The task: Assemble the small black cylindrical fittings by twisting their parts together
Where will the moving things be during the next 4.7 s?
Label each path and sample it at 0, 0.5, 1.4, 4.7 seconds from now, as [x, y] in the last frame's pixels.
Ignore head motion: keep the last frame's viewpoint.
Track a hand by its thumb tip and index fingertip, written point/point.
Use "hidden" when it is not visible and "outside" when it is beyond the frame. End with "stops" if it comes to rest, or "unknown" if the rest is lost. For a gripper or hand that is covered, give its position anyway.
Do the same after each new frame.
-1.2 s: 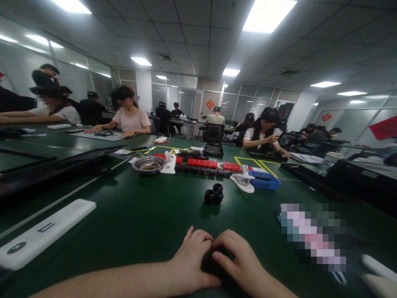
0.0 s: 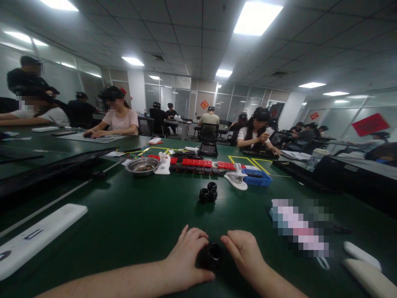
right hand: [220, 234]/[234, 253] [212, 258]/[209, 241] [218, 267]/[204, 243] [216, 272]/[214, 232]

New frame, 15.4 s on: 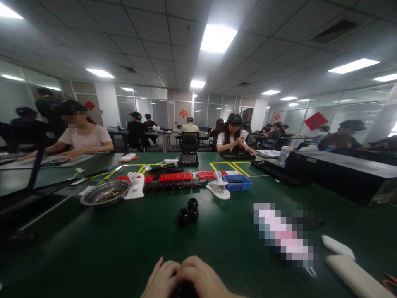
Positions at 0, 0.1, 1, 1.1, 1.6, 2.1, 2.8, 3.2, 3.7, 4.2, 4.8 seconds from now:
right hand: outside/[174, 282] outside/[173, 278] [198, 256]/[201, 276] [198, 257]/[195, 263] outside/[177, 285] outside/[178, 276] outside/[178, 276] outside/[178, 278] outside/[175, 278] outside/[178, 273] outside/[180, 269]

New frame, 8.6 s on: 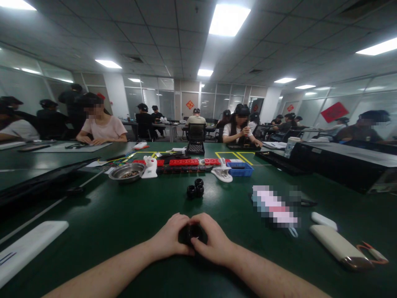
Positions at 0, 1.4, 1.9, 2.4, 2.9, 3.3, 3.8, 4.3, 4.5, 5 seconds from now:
black cylindrical fitting: [191, 233] [125, 196] stops
black cylindrical fitting: [199, 183] [199, 183] [198, 184] [221, 194] [197, 243] [194, 244] [195, 240] [195, 238] [195, 237] [195, 235]
left hand: [193, 253]/[195, 228] [202, 282]/[206, 257] unknown
right hand: [196, 240]/[190, 224] [204, 189]/[208, 179] [194, 177]/[198, 179] [215, 195]/[217, 191] [202, 262]/[193, 238] [205, 253]/[191, 237] [200, 255]/[189, 227] [198, 248]/[192, 222] [195, 246]/[194, 224] [197, 239]/[198, 216]

